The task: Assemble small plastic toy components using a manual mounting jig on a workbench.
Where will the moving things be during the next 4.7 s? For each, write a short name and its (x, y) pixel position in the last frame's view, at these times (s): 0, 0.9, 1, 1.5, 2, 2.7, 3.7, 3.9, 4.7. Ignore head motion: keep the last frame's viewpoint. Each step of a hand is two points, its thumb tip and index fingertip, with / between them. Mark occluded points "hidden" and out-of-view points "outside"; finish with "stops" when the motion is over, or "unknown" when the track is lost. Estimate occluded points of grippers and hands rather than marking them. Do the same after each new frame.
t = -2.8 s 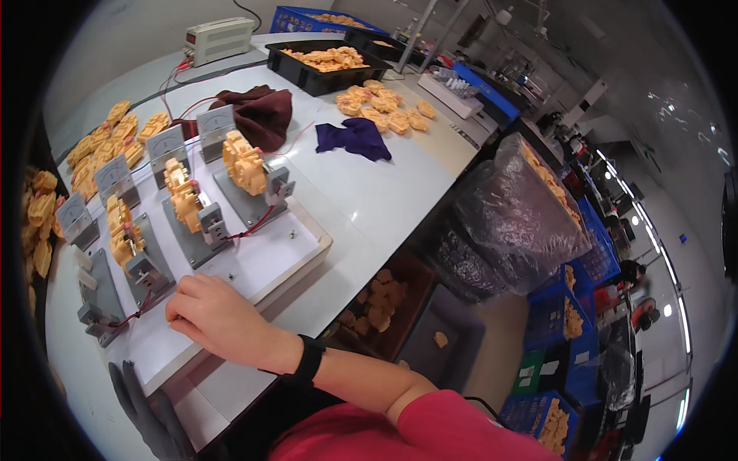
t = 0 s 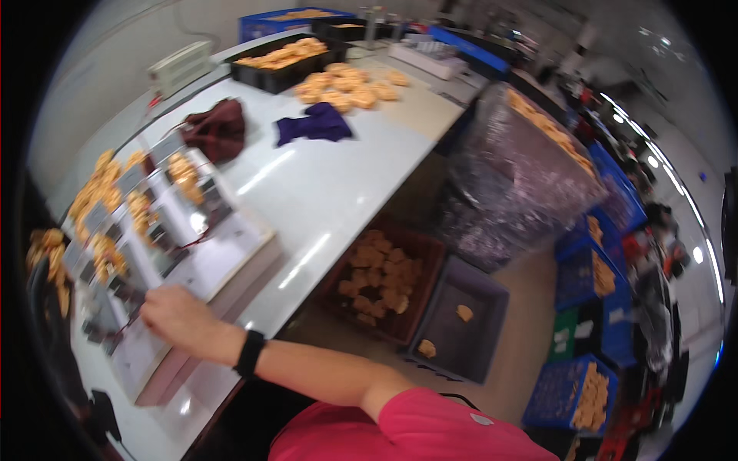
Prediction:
left hand: (64, 283)/(58, 254) (115, 239)/(113, 222) (128, 240)/(123, 231) (79, 249)/(74, 222) unknown
right hand: (160, 319)/(162, 317) (157, 301)/(159, 278) (147, 299)/(145, 271) (165, 270)/(157, 256) (207, 261)/(198, 251) (203, 276)/(206, 272) (203, 282)/(207, 278) (204, 282)/(207, 278) (211, 280)/(212, 274)

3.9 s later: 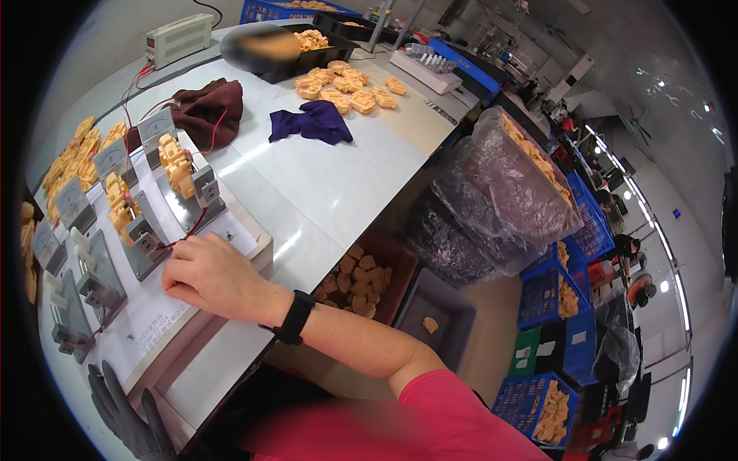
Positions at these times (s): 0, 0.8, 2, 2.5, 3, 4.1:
left hand: (135, 393)/(101, 364) (102, 393)/(66, 343) unknown
right hand: (173, 292)/(177, 288) (181, 290)/(182, 283) (143, 265)/(141, 240) (137, 280)/(129, 240) (222, 236)/(222, 230) (233, 239)/(232, 235)

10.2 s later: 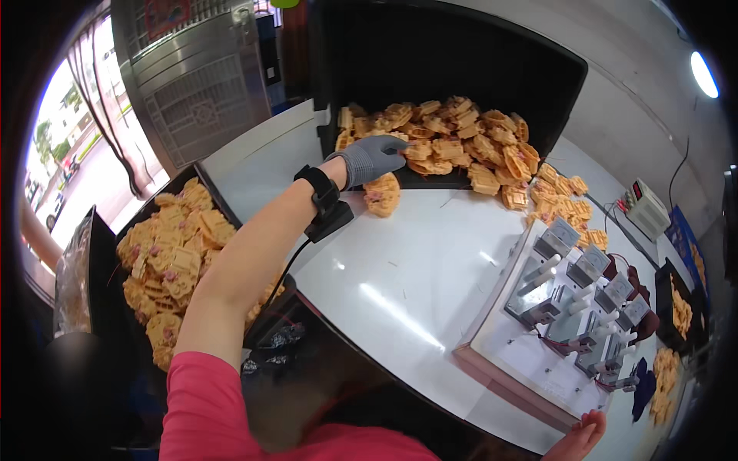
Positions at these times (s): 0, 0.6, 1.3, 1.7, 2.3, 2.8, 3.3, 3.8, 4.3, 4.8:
orange plastic toy gearbox: (382, 194) (382, 194) (382, 194) (426, 323) (452, 379) (487, 376) (509, 267) (558, 255) (550, 277) (550, 277)
orange plastic toy gearbox: hidden hidden (354, 217) (349, 237) stops
orange plastic toy gearbox: hidden (386, 185) (383, 234) (381, 275) stops
orange plastic toy gearbox: hidden hidden (430, 254) (447, 275) stops
left hand: (405, 162)/(402, 149) (396, 159)/(378, 128) (426, 242)/(410, 202) (423, 341)/(423, 290) (444, 407)/(436, 317) (456, 408)/(461, 332) (498, 261)/(489, 223) (558, 257)/(552, 214) (542, 268)/(538, 234) (458, 299)/(474, 275)
right hand: (592, 423)/(589, 413) (544, 428)/(546, 417) (510, 429)/(517, 417) (485, 420)/(496, 403) (463, 385)/(475, 352) (476, 390)/(504, 372) (529, 327)/(546, 306) (510, 336)/(527, 318) (522, 334)/(540, 319) (504, 341)/(509, 340)

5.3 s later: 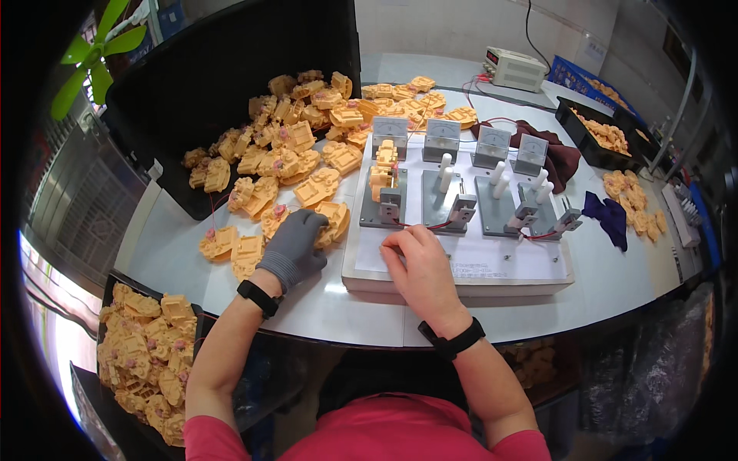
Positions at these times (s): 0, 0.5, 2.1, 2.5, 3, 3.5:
orange plastic toy gearbox: (330, 224) (321, 232) (454, 168) stops
left hand: (318, 249)/(321, 221) (284, 249)/(306, 221) (433, 167)/(460, 164) (382, 196)/(439, 166) (288, 276)/(275, 247) (298, 283)/(282, 244)
right hand: (388, 250)/(392, 248) (397, 248)/(400, 237) (455, 232)/(456, 220) (443, 225)/(450, 211) (425, 242)/(432, 242) (433, 252)/(443, 254)

